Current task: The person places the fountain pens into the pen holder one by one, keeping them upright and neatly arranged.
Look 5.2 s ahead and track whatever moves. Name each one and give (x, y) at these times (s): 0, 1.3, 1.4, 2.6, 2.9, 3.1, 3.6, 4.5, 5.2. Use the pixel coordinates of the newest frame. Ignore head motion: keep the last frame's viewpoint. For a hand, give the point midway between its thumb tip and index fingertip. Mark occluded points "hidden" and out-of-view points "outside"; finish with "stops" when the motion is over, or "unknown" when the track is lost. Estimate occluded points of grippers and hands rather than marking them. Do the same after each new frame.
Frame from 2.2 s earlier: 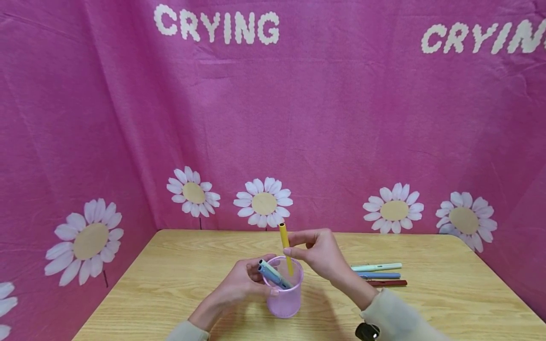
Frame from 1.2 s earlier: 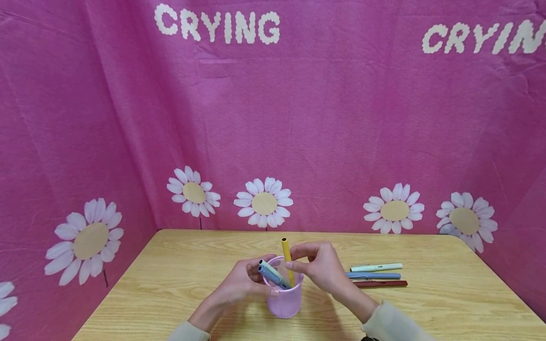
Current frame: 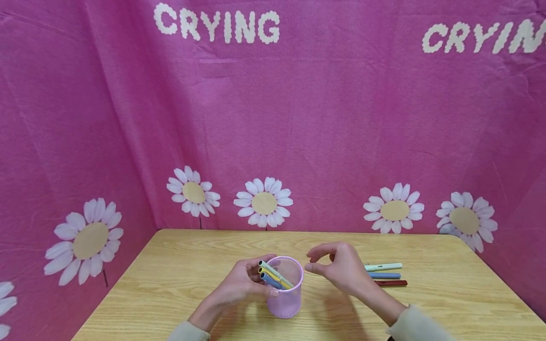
dark red fountain pen: (386, 283) (386, 283) (386, 283) (386, 283) (372, 284) (371, 287) (371, 287) (365, 294) (364, 294)
right hand: (308, 258) (365, 279) (366, 280) (371, 280) (370, 281) (369, 284) (368, 283) (363, 289) (363, 293)

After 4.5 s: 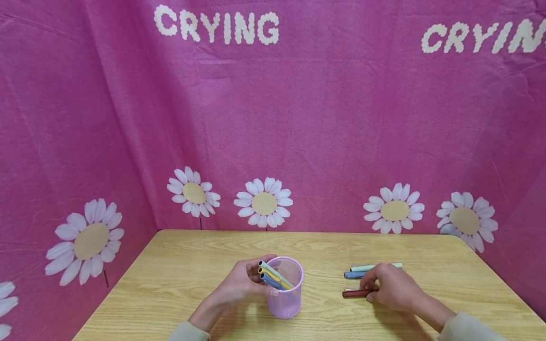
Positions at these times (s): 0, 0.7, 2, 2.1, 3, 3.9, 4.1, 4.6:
dark red fountain pen: (363, 294) (363, 293) (353, 285) (352, 284) (341, 280) (323, 269) (318, 265) (302, 252)
right hand: (363, 290) (363, 293) (351, 282) (349, 282) (334, 274) (317, 262) (315, 258) (300, 246)

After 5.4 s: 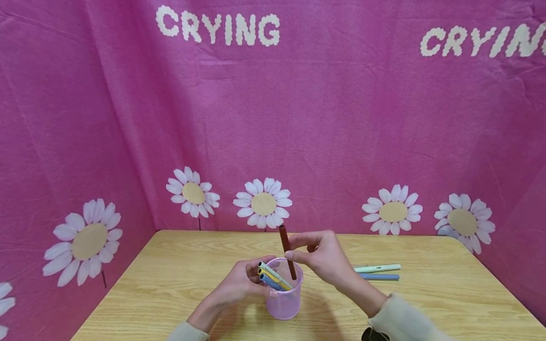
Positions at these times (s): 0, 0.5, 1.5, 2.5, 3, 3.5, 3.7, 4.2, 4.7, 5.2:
dark red fountain pen: (288, 252) (288, 258) (290, 264) (281, 277) stops
right hand: (287, 246) (288, 249) (290, 257) (315, 262) (341, 266) (356, 270) (360, 270) (367, 272) stops

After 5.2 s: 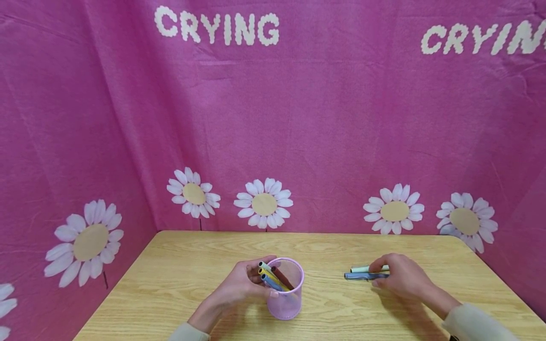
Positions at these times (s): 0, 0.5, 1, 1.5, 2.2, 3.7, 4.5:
blue fountain pen: (370, 276) (367, 276) (365, 281) (365, 284) (362, 286) (361, 286) (358, 282)
right hand: (369, 273) (366, 274) (365, 278) (364, 281) (362, 286) (361, 285) (356, 282)

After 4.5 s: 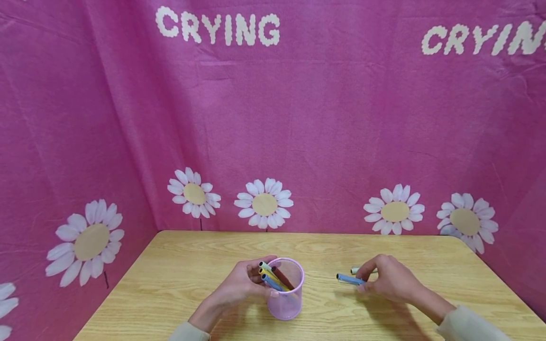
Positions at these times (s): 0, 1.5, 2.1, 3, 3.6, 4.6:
blue fountain pen: (358, 282) (340, 273) (330, 268) (310, 257) (294, 248) (289, 252)
right hand: (357, 282) (334, 268) (326, 263) (308, 253) (293, 243) (289, 247)

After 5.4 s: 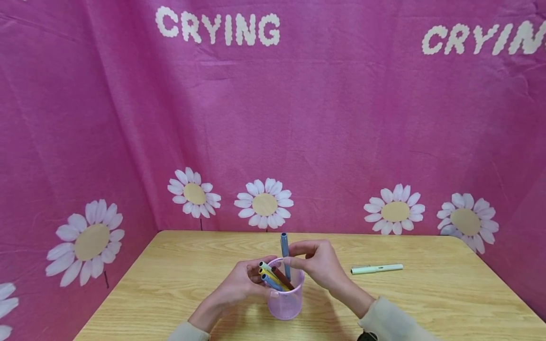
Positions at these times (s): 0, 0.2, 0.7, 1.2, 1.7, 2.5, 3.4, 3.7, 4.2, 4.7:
blue fountain pen: (286, 257) (285, 259) (279, 270) stops
right hand: (286, 252) (285, 254) (293, 259) (319, 266) (342, 270) (366, 266) (374, 264) (373, 263) (372, 265) (366, 268)

